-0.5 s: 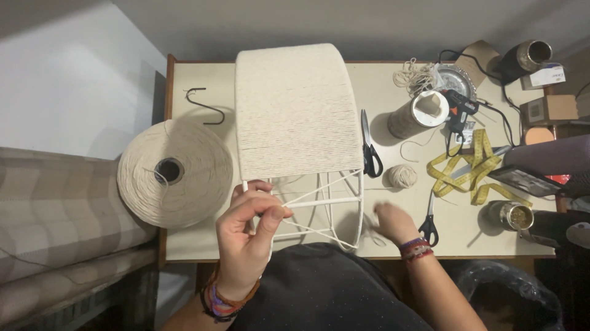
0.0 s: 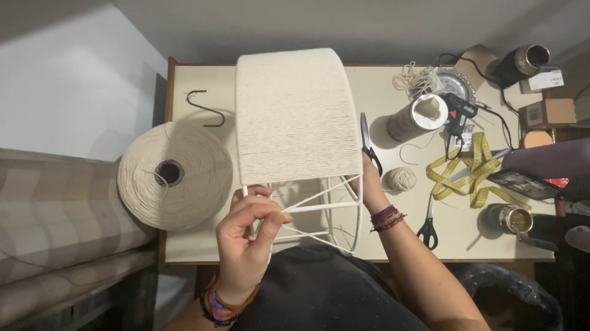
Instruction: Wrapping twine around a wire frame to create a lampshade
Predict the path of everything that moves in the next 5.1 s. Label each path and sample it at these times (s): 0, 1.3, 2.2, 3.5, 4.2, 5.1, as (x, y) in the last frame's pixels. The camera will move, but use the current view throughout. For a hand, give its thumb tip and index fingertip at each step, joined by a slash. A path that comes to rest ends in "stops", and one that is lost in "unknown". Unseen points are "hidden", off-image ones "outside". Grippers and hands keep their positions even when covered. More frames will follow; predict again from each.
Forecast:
twine-wrapped wire lampshade frame: (300, 147) (300, 147) (302, 146) (315, 154) (307, 150) (302, 155)
small ball of twine: (400, 180) (382, 188) hidden (345, 207) stops
left hand: (281, 213)/(289, 222) (282, 212)/(290, 222) (283, 211)/(291, 220) (264, 180)/(270, 183) (260, 193)/(237, 193) (275, 206)/(280, 218)
right hand: (341, 163)/(344, 152) (371, 192)/(381, 188) (391, 208)/(400, 215) (356, 214)/(340, 174) (377, 180)/(364, 187) (286, 236)/(271, 216)

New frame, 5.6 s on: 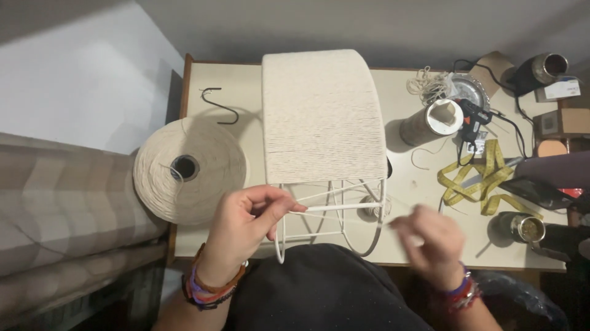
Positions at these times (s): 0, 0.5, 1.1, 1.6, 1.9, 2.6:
right hand: (405, 222)/(393, 235) (385, 216)/(387, 212) (366, 165)/(365, 157) (429, 177)/(425, 177) (389, 195)/(395, 187) (397, 199)/(399, 202)

